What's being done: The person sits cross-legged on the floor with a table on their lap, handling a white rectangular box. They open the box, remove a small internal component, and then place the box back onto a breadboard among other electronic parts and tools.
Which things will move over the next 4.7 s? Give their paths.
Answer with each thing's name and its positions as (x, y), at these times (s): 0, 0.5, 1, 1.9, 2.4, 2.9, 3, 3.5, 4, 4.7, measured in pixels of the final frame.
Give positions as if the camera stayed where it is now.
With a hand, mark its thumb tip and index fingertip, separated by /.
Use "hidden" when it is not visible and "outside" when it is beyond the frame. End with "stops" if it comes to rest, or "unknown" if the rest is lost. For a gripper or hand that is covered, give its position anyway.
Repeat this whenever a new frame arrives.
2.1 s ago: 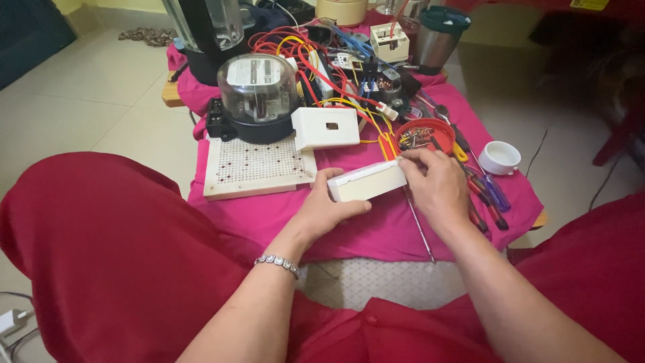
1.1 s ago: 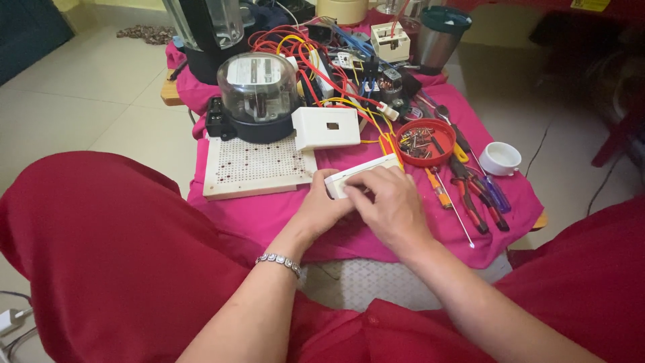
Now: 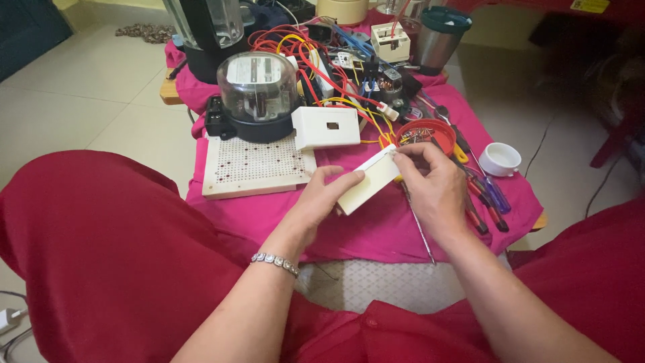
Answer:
white rectangular plastic box: (369, 179) (372, 191) (377, 196) (359, 174) (347, 168) (366, 184) (358, 178) (369, 193) (362, 193) (364, 199)
small white cleaning wad: (393, 153) (390, 150) (385, 154) (361, 174) (354, 177) (386, 154) (370, 166) (382, 153) (375, 159) (375, 161)
left hand: (364, 176)/(342, 171) (365, 177)/(368, 192) (378, 198)/(370, 200) (364, 167)/(359, 175) (356, 150)/(334, 170) (371, 186)/(362, 188) (365, 175)/(355, 182) (380, 195)/(367, 188) (374, 184)/(359, 185) (379, 195)/(360, 191)
right hand: (400, 161)/(399, 153) (394, 156)/(394, 149) (392, 159)/(390, 150) (366, 178)/(367, 169) (357, 184)/(359, 176) (391, 160)/(391, 153) (374, 171)/(375, 164) (389, 158)/(385, 151) (377, 163)/(376, 151) (376, 166)/(376, 153)

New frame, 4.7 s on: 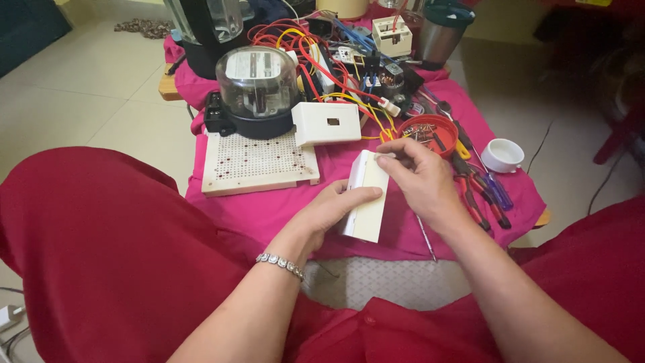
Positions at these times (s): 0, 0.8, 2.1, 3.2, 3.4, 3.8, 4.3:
white rectangular plastic box: (367, 196) (367, 172) (366, 187) stops
small white cleaning wad: (378, 157) (389, 145) hidden hidden hidden hidden hidden
left hand: (382, 192)/(362, 188) (386, 198)/(350, 142) (391, 211)/(365, 151) stops
right hand: (378, 163)/(379, 149) (394, 147)/(390, 137) (356, 153)/(359, 146) (369, 148)/(369, 143) (382, 150)/(383, 144) (375, 146)/(377, 137) (373, 147)/(374, 138)

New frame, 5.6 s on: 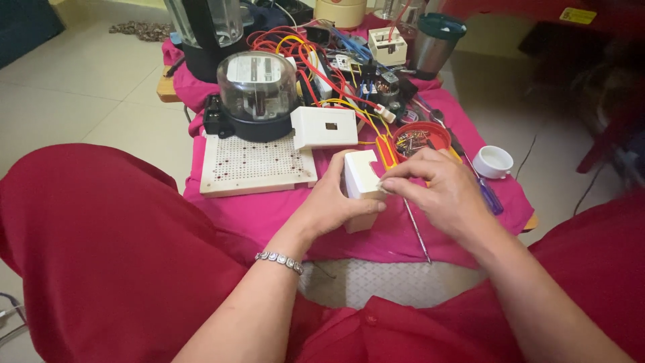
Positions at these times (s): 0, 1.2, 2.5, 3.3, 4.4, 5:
small white cleaning wad: (381, 185) hidden (410, 167) (388, 181) (395, 181) (401, 181)
left hand: (386, 212)/(362, 155) (387, 211)/(363, 157) (373, 161)/(327, 141) (367, 163)/(323, 150) (353, 152)/(328, 161) (364, 164)/(348, 169)
right hand: (388, 186)/(385, 180) (367, 181)/(370, 179) (416, 165)/(414, 159) (392, 179)/(388, 172) (399, 178)/(396, 173) (404, 175)/(403, 169)

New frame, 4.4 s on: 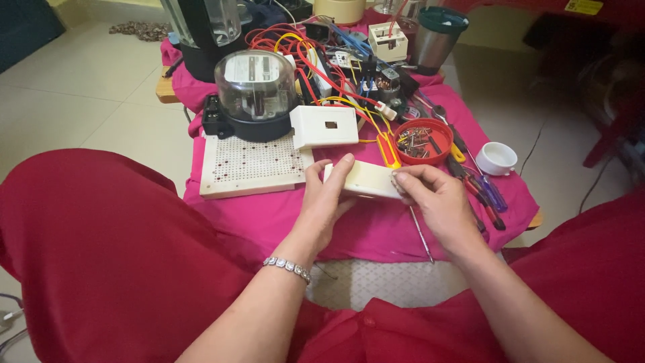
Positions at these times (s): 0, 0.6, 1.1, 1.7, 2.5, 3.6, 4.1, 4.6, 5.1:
small white cleaning wad: (395, 180) (401, 180) (405, 177) (398, 177) (401, 159) (370, 171) (361, 179) (384, 176) (415, 173)
left hand: (352, 152)/(327, 160) (364, 163)/(348, 169) (387, 207)/(357, 171) (381, 202)/(357, 174) (383, 199)/(361, 172) (382, 200)/(361, 174) (380, 200)/(361, 174) (376, 193)/(354, 175) (370, 190)/(349, 175)
right hand: (400, 177)/(397, 172) (404, 174)/(404, 167) (408, 172)/(406, 167) (401, 182)/(402, 173) (400, 164)/(403, 160) (377, 176)/(373, 169) (367, 185)/(362, 177) (389, 182)/(389, 176) (419, 180)/(420, 176)

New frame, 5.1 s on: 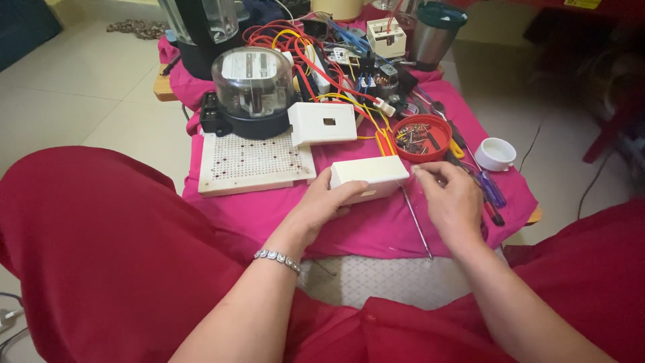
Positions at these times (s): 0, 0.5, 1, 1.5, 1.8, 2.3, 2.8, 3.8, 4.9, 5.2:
white rectangular plastic box: (370, 177) (364, 177) (371, 177) (375, 180) (376, 182) (373, 180) (375, 179) (388, 184) (369, 182) (366, 182)
small white cleaning wad: (414, 168) (378, 174) (402, 165) (404, 163) (404, 158) (400, 160) (416, 157) (391, 139) (369, 155) (370, 167)
left hand: (369, 186)/(347, 171) (369, 182)/(346, 173) (376, 193)/(356, 171) (377, 199)/(361, 173) (376, 202)/(362, 173) (372, 196)/(356, 173) (372, 195)/(355, 172) (402, 223)/(379, 152) (382, 208)/(357, 149) (384, 207)/(358, 149)
right hand: (418, 175)/(420, 171) (382, 180)/(382, 173) (403, 170)/(405, 160) (404, 169)/(403, 156) (405, 163)/(402, 159) (400, 164)/(399, 155) (423, 155)/(416, 158) (395, 142)/(391, 137) (374, 158)/(376, 150) (377, 173)/(379, 167)

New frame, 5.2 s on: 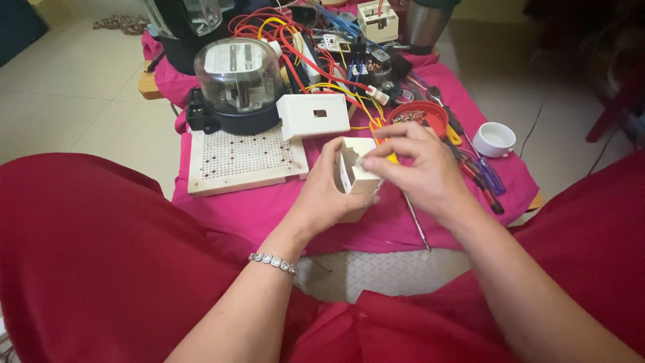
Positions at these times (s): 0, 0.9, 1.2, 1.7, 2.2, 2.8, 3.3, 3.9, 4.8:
small white cleaning wad: (361, 161) (359, 135) (369, 163) (365, 143) (369, 160) (342, 176) (353, 170) (357, 173) (333, 142)
right hand: (368, 167)/(370, 161) (365, 137)/(370, 136) (376, 169)/(377, 165) (370, 148)/(373, 145) (375, 164)/(376, 161) (349, 179)/(349, 177) (362, 174)/(364, 172) (365, 175)/(366, 175) (351, 140)/(355, 137)

